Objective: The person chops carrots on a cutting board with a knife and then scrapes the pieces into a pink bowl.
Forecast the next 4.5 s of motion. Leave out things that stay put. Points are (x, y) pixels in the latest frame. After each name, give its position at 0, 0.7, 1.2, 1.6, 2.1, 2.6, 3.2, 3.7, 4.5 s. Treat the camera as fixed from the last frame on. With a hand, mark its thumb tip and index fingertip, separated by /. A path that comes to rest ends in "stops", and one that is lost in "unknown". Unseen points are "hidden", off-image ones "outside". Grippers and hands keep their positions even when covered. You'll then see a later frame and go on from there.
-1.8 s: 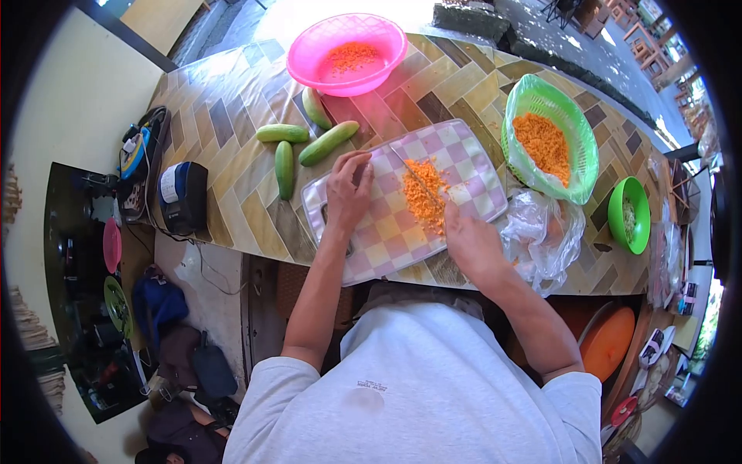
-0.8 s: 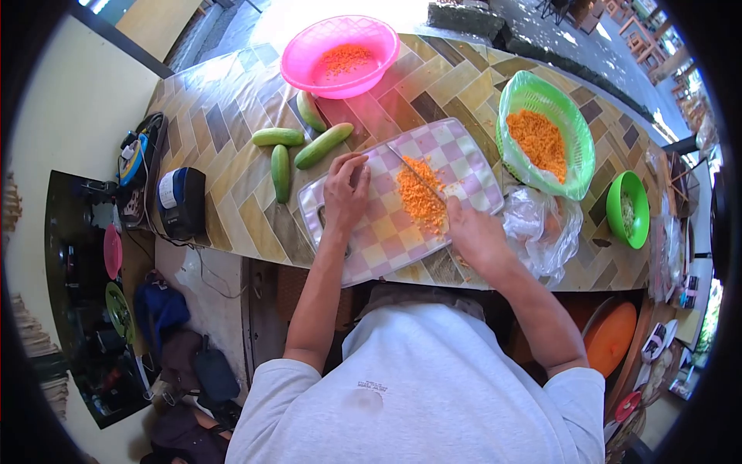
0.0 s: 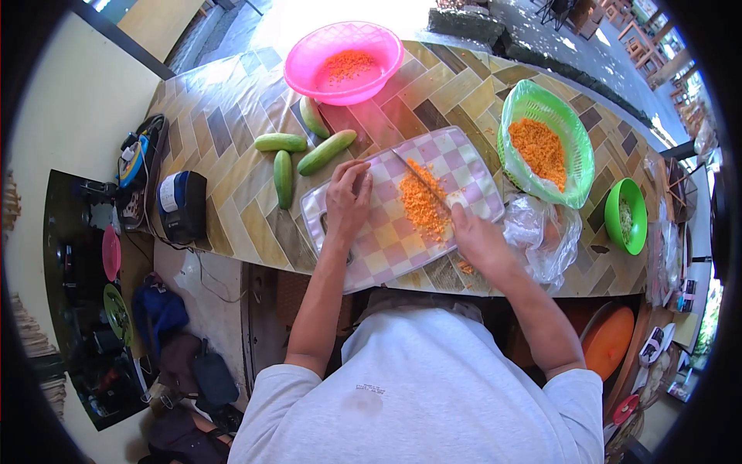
black-handled kitchen knife: (428, 189) (425, 189) (426, 192) (425, 199) (419, 194) (418, 198) (419, 194) (422, 208) (417, 198)
right hand: (462, 223)/(463, 215) (453, 227)/(454, 218) (448, 232)/(451, 217) (437, 236)/(443, 226) (435, 241)/(441, 232) (427, 248)/(433, 240) (426, 244)/(433, 235) (439, 262)/(445, 253) (429, 255)/(434, 243)

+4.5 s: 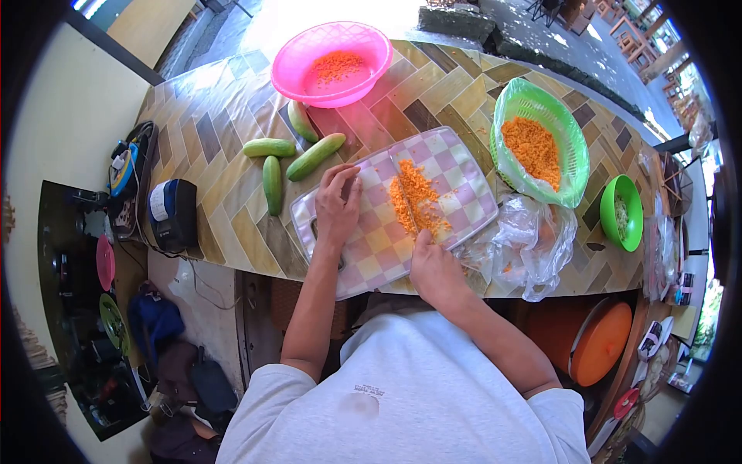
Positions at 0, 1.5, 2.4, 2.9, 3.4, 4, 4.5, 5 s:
black-handled kitchen knife: (408, 202) (404, 207) (400, 202) (400, 203) (399, 216) (402, 204) (405, 191) (406, 189)
right hand: (422, 259)/(427, 247) (414, 259)/(420, 248) (411, 253)/(419, 241) (415, 257)/(421, 246) (416, 270)/(422, 258) (423, 246)/(429, 239) (429, 234)/(437, 220) (442, 228)/(444, 215)

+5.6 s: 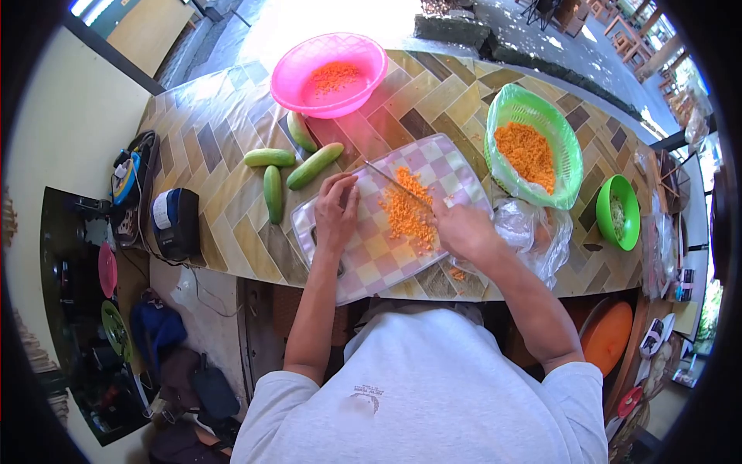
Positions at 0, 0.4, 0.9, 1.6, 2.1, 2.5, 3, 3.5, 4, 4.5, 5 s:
black-handled kitchen knife: (406, 190) (404, 188) (408, 188) (411, 186) (411, 186) (434, 179) (420, 194) (417, 209) (413, 205) (467, 194) (425, 201)
right hand: (437, 222)/(442, 207) (440, 219)/(441, 205) (443, 213)/(442, 197) (441, 217)/(446, 195) (439, 216)/(447, 198) (457, 215)/(465, 210) (444, 230)/(453, 227) (435, 247)/(442, 236) (428, 242)/(440, 236) (475, 219)/(482, 225) (441, 240)/(452, 240)

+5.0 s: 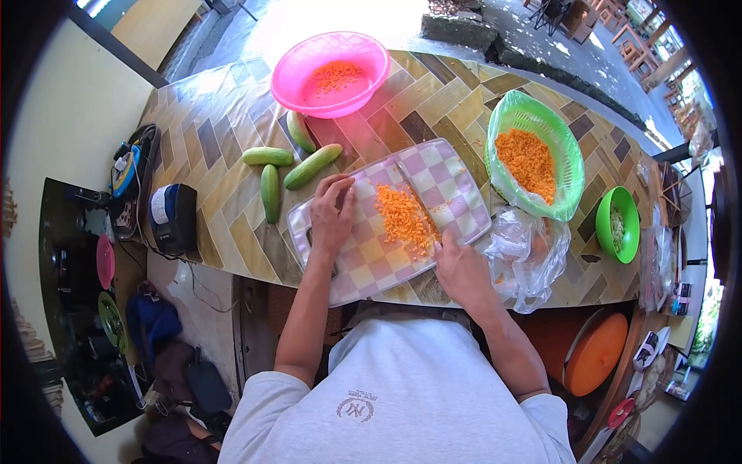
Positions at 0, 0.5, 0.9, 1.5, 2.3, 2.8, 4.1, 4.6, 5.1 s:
black-handled kitchen knife: (422, 206) (417, 209) (416, 205) (412, 203) (415, 201) (421, 223) (410, 208) stops
left hand: (352, 191)/(350, 183) (352, 192)/(351, 184) (351, 192)/(351, 183) (349, 192)/(350, 183) (353, 192)/(352, 183) (352, 182)/(357, 172) stops
right hand: (436, 247)/(447, 247) (427, 249)/(438, 246) (423, 251)/(436, 248) (422, 250)/(431, 242) (421, 245)/(434, 239) (447, 272)/(457, 259) (435, 246)/(451, 246) (428, 251)/(444, 251) (426, 253)/(440, 253)

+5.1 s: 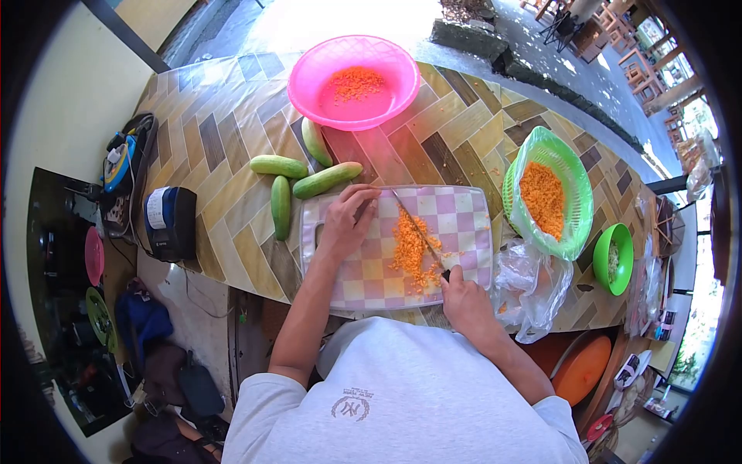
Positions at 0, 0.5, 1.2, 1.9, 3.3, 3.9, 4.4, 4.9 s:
right hand: (441, 283)/(454, 283) (438, 287)/(451, 287) (433, 287)/(446, 287) (429, 291)/(443, 290) (461, 269)/(473, 262) (461, 275)/(474, 272) (457, 272)/(472, 270) (445, 275)/(459, 274)

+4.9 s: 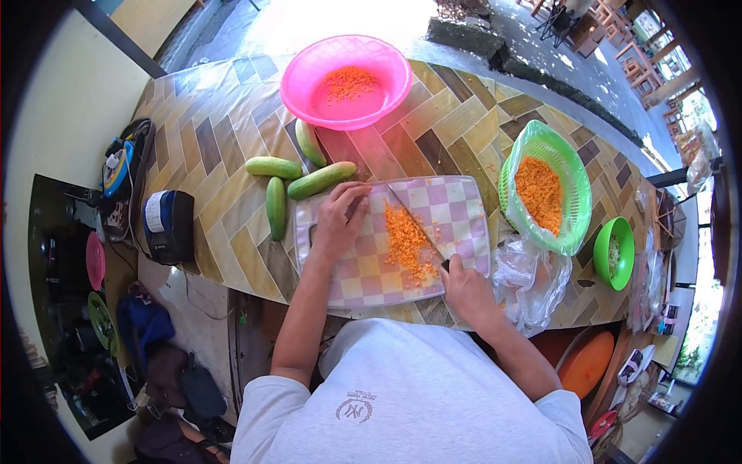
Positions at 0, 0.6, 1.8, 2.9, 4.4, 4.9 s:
black-handled kitchen knife: (422, 230) (417, 233) (410, 234) (403, 240) (399, 248) (403, 249)
left hand: (365, 201)/(368, 190) (365, 200)/(367, 190) (364, 200)/(367, 189) (360, 200)/(367, 187) (347, 197)/(351, 180) (348, 197)/(351, 180)
right hand: (441, 272)/(456, 271) (433, 278)/(448, 277) (428, 281)/(442, 281) (426, 283)/(440, 280) (424, 291)/(438, 291) (424, 293)/(439, 293)

